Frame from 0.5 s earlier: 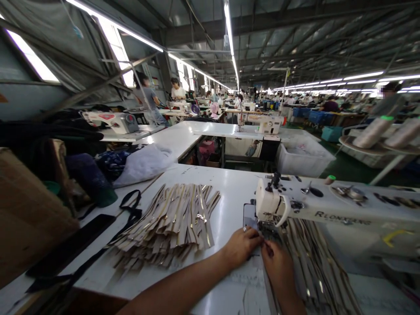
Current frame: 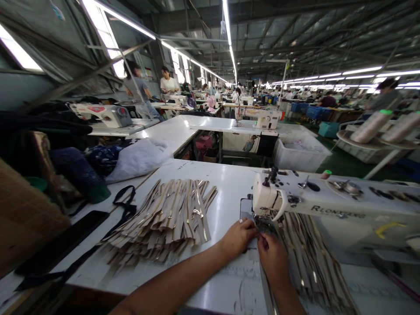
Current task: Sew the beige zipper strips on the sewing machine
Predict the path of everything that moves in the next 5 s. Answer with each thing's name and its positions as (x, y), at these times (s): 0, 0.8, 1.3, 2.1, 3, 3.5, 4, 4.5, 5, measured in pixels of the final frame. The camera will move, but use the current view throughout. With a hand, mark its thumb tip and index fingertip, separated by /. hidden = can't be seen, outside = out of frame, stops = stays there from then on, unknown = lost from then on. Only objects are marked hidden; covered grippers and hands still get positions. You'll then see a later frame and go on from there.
beige zipper strip: (264, 280) (264, 282) (264, 282) (264, 282) (263, 283) (262, 284) (259, 272) (254, 250) (253, 247)
right hand: (262, 238)/(258, 234) (262, 236)/(258, 231) (262, 235)/(258, 230) (262, 234)/(259, 228) (264, 243)/(260, 234) (266, 254)/(259, 248) (264, 243)/(255, 237) (260, 234)/(257, 226) (259, 234)/(256, 226)

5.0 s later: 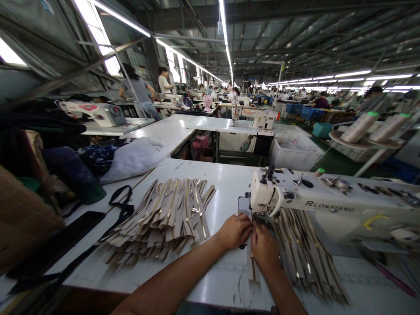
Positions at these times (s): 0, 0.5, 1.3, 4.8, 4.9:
beige zipper strip: (251, 242) (249, 244) (205, 202) (202, 209) (202, 209)
left hand: (252, 229)/(255, 229) (245, 236)/(247, 234) (198, 205)/(207, 199) (231, 199)/(232, 196) unknown
right hand: (256, 230)/(254, 223) (253, 235)/(249, 227) (250, 235)/(250, 228) (251, 243)/(244, 242) (252, 240)/(246, 240)

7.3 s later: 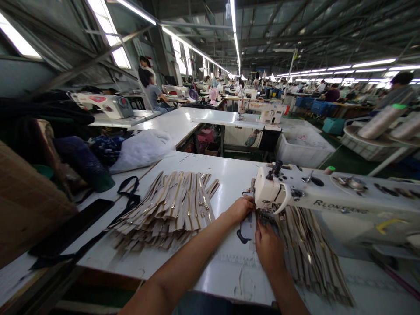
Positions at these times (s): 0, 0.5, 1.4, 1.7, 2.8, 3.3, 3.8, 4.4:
beige zipper strip: (254, 219) (255, 220) (257, 223) (258, 223) (257, 222) (257, 221) (255, 217) (243, 219)
left hand: (255, 210)/(256, 215) (255, 210)/(255, 215) (258, 232)/(264, 231) (257, 232)/(262, 232) (255, 229)/(261, 222) (255, 228)/(259, 214) (254, 228)/(258, 212) (251, 250)/(250, 251)
right hand: (261, 230)/(257, 220) (261, 231)/(258, 224) (263, 237)/(258, 233) (262, 242)/(259, 240) (261, 230)/(257, 222) (261, 231)/(258, 222) (258, 234)/(255, 232) (262, 232)/(258, 229)

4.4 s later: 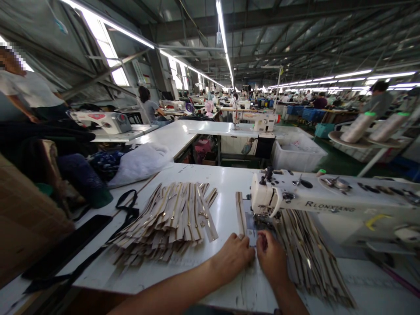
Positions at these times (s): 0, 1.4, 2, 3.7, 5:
beige zipper strip: (242, 226) (263, 273) (263, 274) (255, 245) (261, 274)
left hand: (251, 257)/(250, 257) (254, 233)/(257, 234) (255, 233)/(260, 231) stops

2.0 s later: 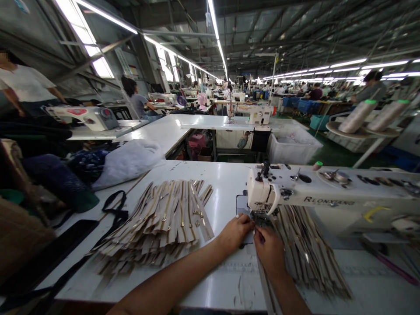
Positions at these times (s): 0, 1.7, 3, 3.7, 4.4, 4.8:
beige zipper strip: (261, 271) (252, 242) (259, 271) (259, 272) (257, 269) (255, 252)
right hand: (258, 231)/(254, 228) (256, 229)/(253, 227) (258, 228)/(254, 224) (261, 247)/(258, 240) (260, 239)/(254, 235) (257, 227)/(252, 222)

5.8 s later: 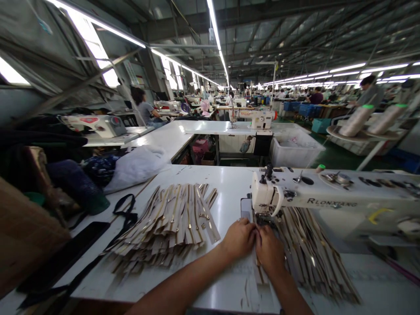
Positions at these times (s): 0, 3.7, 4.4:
beige zipper strip: hidden (245, 231) (254, 233)
left hand: (253, 233)/(255, 232) (236, 201)/(238, 202) (254, 227)/(259, 227)
right hand: (259, 232)/(254, 227) (254, 247)/(249, 246) (264, 241)/(258, 238)

